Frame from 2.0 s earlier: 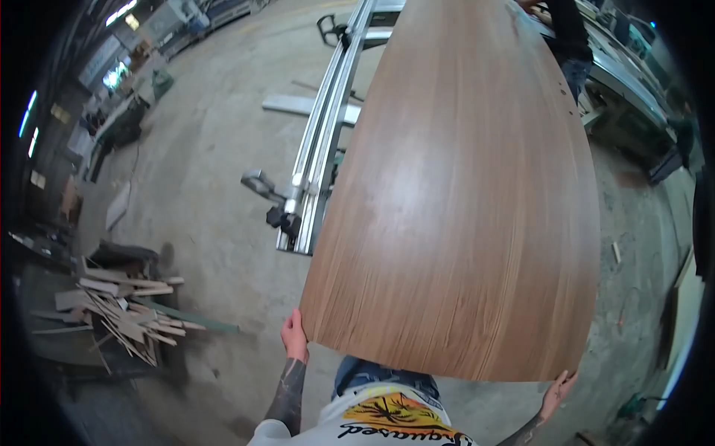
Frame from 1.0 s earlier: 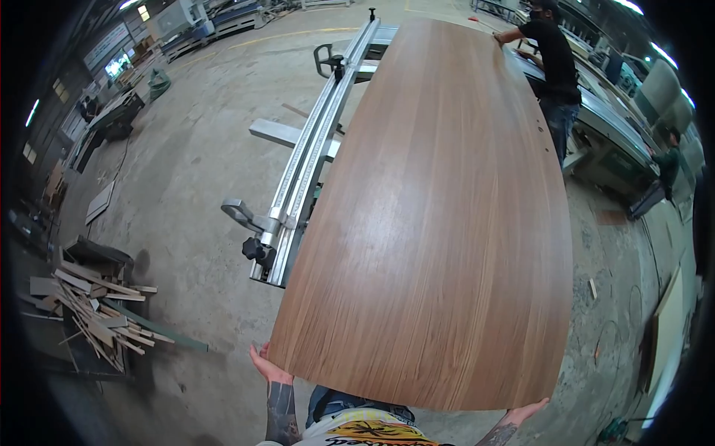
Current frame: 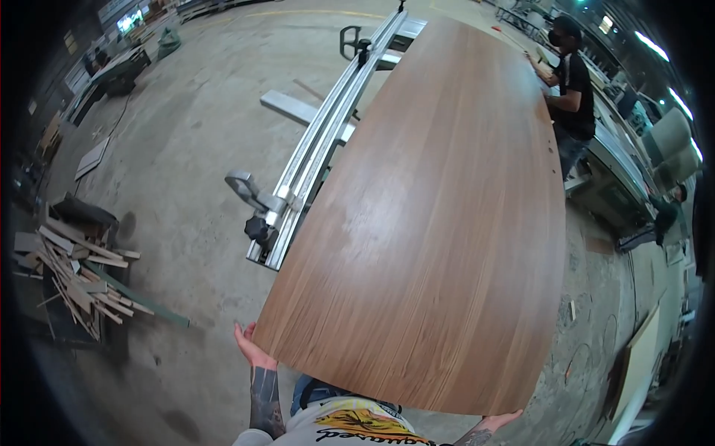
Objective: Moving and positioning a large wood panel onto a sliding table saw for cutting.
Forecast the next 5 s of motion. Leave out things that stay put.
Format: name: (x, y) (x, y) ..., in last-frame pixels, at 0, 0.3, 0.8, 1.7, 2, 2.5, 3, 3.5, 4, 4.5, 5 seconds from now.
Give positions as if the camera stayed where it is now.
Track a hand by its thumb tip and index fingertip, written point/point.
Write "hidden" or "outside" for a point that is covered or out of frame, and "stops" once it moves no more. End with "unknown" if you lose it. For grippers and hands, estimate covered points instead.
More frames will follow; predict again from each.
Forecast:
large brown wood-grain panel: (436, 206) (436, 205) (443, 202) (469, 218) (473, 247) (450, 226) (453, 231) (449, 251) (448, 260) (443, 278) (414, 254)
left hand: (236, 324)/(255, 324) (235, 325)/(254, 326) (235, 323)/(252, 322) (239, 323)/(260, 318) (236, 328)/(253, 323) (225, 350)/(245, 341) (237, 325)/(247, 328) (261, 334)/(261, 336) (279, 343)/(274, 343) (238, 397)/(264, 382) (238, 396)/(255, 395)
right hand: (525, 412)/(517, 401) (524, 410)/(515, 399) (521, 411)/(514, 399) (517, 414)/(509, 402) (521, 417)/(513, 402) (521, 425)/(513, 418) (517, 430)/(508, 417) (514, 439)/(507, 423) (528, 427)/(518, 412) (527, 430)/(520, 413) (510, 438)/(501, 426)

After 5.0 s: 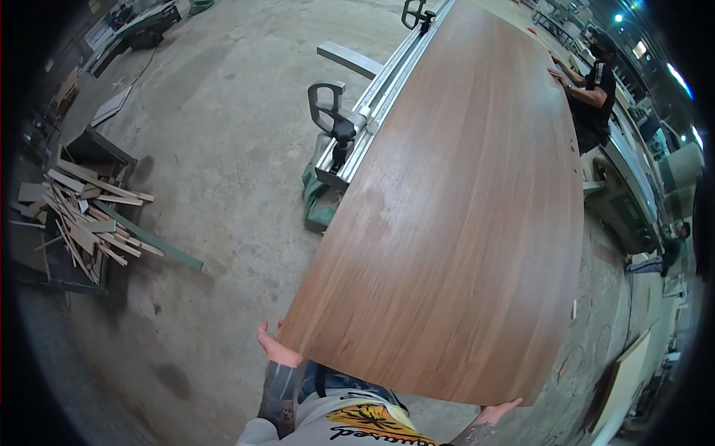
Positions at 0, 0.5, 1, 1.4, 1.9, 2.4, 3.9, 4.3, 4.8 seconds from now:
large brown wood-grain panel: (464, 190) (478, 178) (496, 204) (477, 196) (458, 193) (470, 177) (483, 201) (489, 184) (475, 161)
metal flip stop with loop handle: (327, 108) (327, 108) (327, 108) (327, 108) (327, 108) (327, 108) (386, 120) (358, 100) (335, 110)
left hand: (265, 324)/(284, 324) (268, 307)/(284, 307) (254, 279)/(271, 276) (286, 288)/(297, 287) (280, 280)/(289, 276) (289, 122)/(297, 115) (416, 147)/(417, 130) (361, 93)/(356, 90) (328, 110)/(333, 113)
right hand: (525, 399)/(515, 387) (520, 395)/(511, 378) (478, 389)/(463, 376) (386, 407)/(388, 402) (330, 355)/(341, 346) (328, 333)/(338, 330) (321, 328)/(328, 328) (319, 328)/(326, 328) (346, 306)/(362, 307)

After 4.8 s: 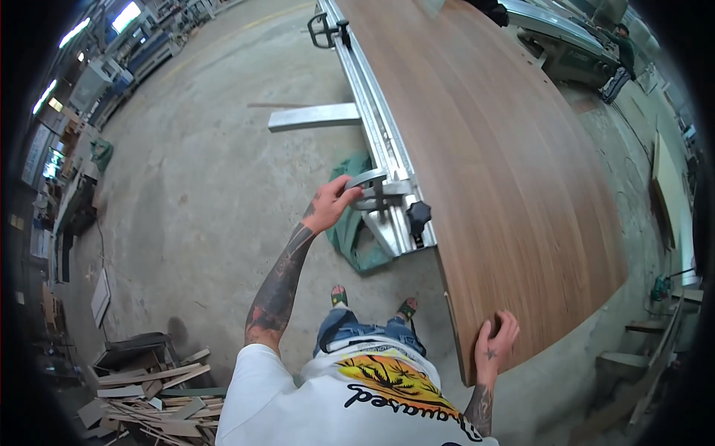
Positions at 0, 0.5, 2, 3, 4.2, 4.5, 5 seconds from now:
large brown wood-grain panel: (503, 151) (481, 138) (487, 85) stops
left hand: (355, 191)/(359, 190) (298, 275)/(298, 279) (297, 307)/(300, 305) (195, 183)/(213, 175) (244, 35)/(247, 36) (275, 17)/(278, 19) outside
right hand: (491, 326)/(501, 317) (431, 310)/(455, 297) (472, 296)/(480, 286) (204, 192)/(204, 180) (293, 104)/(290, 107) (290, 57)/(290, 62) (293, 35)/(294, 39)

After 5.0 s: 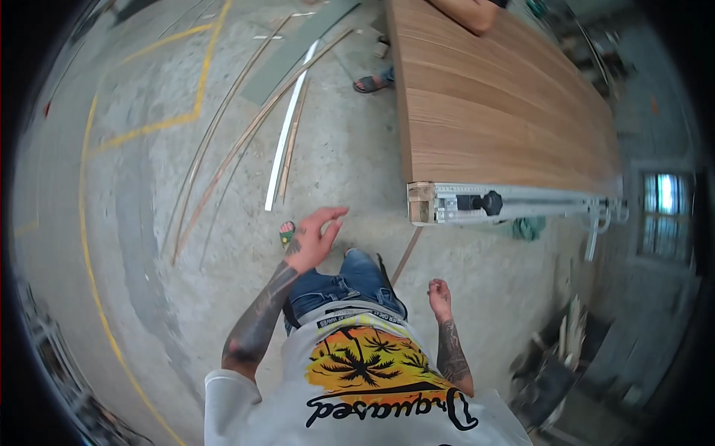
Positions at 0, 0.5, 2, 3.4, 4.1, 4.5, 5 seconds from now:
large brown wood-grain panel: (514, 111) (514, 111) (514, 111) (493, 42) (479, 72) outside outside
left hand: (339, 222)/(347, 211) (388, 158)/(390, 161) (413, 177)/(406, 175) (405, 124)/(403, 130) (379, 14)/(380, 28) (381, 23)/(382, 31) (393, 31)/(395, 42)
right hand: (429, 281)/(431, 278) (374, 327)/(376, 323) (424, 297)/(422, 296) (349, 280)/(352, 280) (334, 183)/(327, 186) (311, 164)/(309, 169) (369, 152)/(366, 160)

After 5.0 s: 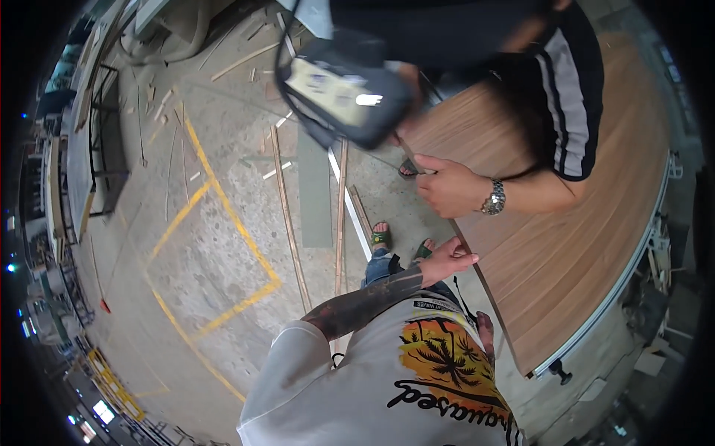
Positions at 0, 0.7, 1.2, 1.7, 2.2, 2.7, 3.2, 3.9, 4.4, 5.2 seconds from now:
large brown wood-grain panel: (570, 223) (572, 229) (575, 262) (578, 222) (566, 218) (559, 207) (548, 189) (550, 190) (552, 198) (552, 204)
left hand: (475, 257)/(474, 246) (452, 245)/(451, 247) (450, 241)/(453, 243) (389, 203)/(387, 193) (398, 146)/(397, 140) (404, 152)/(402, 152) (406, 149)/(400, 148) (409, 149)/(400, 149) (407, 153)/(403, 148) (430, 206)/(427, 196)
right hand: (480, 315)/(477, 312) (490, 338)/(486, 321) (505, 378)/(506, 362) (530, 365)/(524, 348) (531, 347)/(526, 333) (528, 352)/(526, 338) (528, 348)/(526, 333) stops

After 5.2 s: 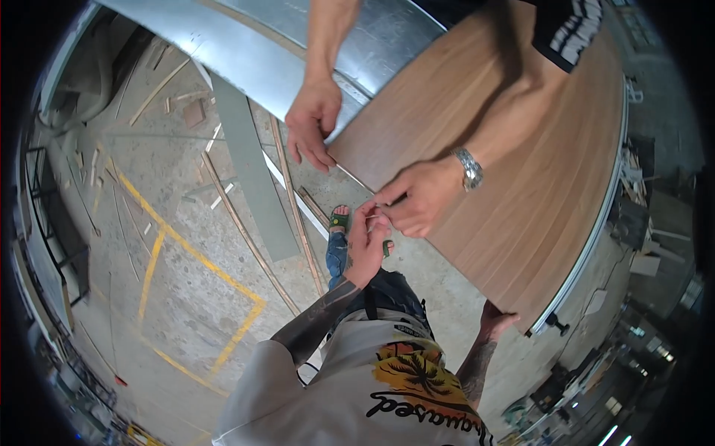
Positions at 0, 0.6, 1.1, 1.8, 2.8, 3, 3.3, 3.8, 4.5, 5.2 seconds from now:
large brown wood-grain panel: (514, 162) (531, 191) (539, 205) (522, 148) (549, 187) (547, 190) (548, 192) (541, 139) (555, 142) (544, 148)
left hand: (382, 218)/(377, 204) (388, 217)/(371, 197) (400, 206)/(369, 183) (408, 215)/(375, 194) (338, 85)/(299, 84) (333, 81)/(294, 82) (332, 83)/(292, 84) (343, 108)/(324, 109) (411, 169)/(400, 134) (419, 173)/(407, 137)
right hand: (523, 313)/(515, 293) (499, 329)/(487, 312) (503, 327)/(502, 311) (517, 319)/(510, 304) (512, 306)/(497, 305) (514, 308)/(495, 304) (516, 307)/(494, 306) (516, 311)/(513, 297) (522, 307)/(512, 298) (525, 304)/(512, 292)

